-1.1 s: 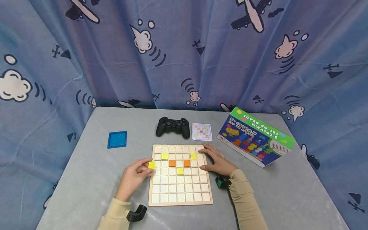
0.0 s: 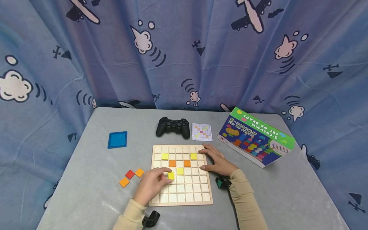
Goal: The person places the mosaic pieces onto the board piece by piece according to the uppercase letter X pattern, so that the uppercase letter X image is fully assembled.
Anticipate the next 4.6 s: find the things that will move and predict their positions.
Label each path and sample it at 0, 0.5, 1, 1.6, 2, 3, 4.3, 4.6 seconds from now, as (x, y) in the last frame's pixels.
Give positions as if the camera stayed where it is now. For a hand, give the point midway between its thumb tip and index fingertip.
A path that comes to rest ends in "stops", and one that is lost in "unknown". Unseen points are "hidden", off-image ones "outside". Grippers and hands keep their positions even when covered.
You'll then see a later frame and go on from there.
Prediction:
orange square mosaic tile: (124, 182) (124, 182) (124, 182) (124, 182) (124, 182) (124, 182) (127, 177) (135, 174)
left hand: (178, 176) (178, 178) (179, 180) (180, 179) (180, 180) (140, 175) (136, 176) (143, 174)

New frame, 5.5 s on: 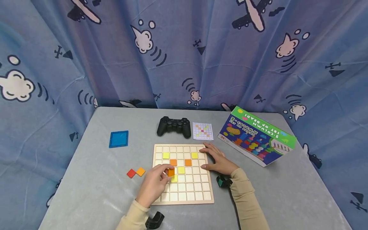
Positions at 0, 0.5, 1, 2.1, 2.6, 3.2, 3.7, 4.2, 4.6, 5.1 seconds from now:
orange square mosaic tile: (171, 172) (186, 175) (189, 178) stops
left hand: (179, 173) (193, 175) (196, 178) (197, 178) (197, 177) (197, 177) (185, 166) (143, 167) (140, 169) (147, 170)

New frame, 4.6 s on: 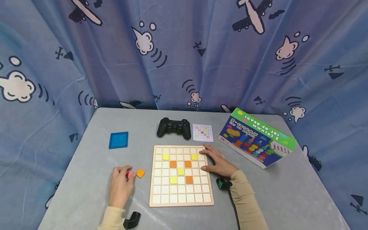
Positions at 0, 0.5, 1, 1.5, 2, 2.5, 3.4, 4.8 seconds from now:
orange square mosaic tile: (140, 173) (139, 173) (138, 173) (135, 169) (145, 169) (159, 177) (165, 187) (165, 189)
left hand: (140, 170) (147, 171) (146, 171) (145, 167) (151, 168) (165, 177) (171, 187) (173, 189)

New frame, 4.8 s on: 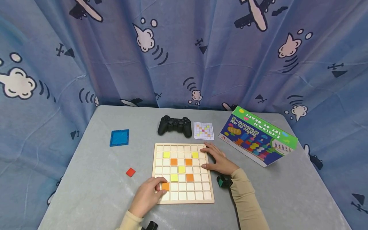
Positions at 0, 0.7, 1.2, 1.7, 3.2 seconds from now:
red square mosaic tile: (131, 172) (131, 172) (130, 172) (131, 172) (193, 184)
left hand: (173, 187) (155, 173) (137, 170) (139, 171) (199, 183)

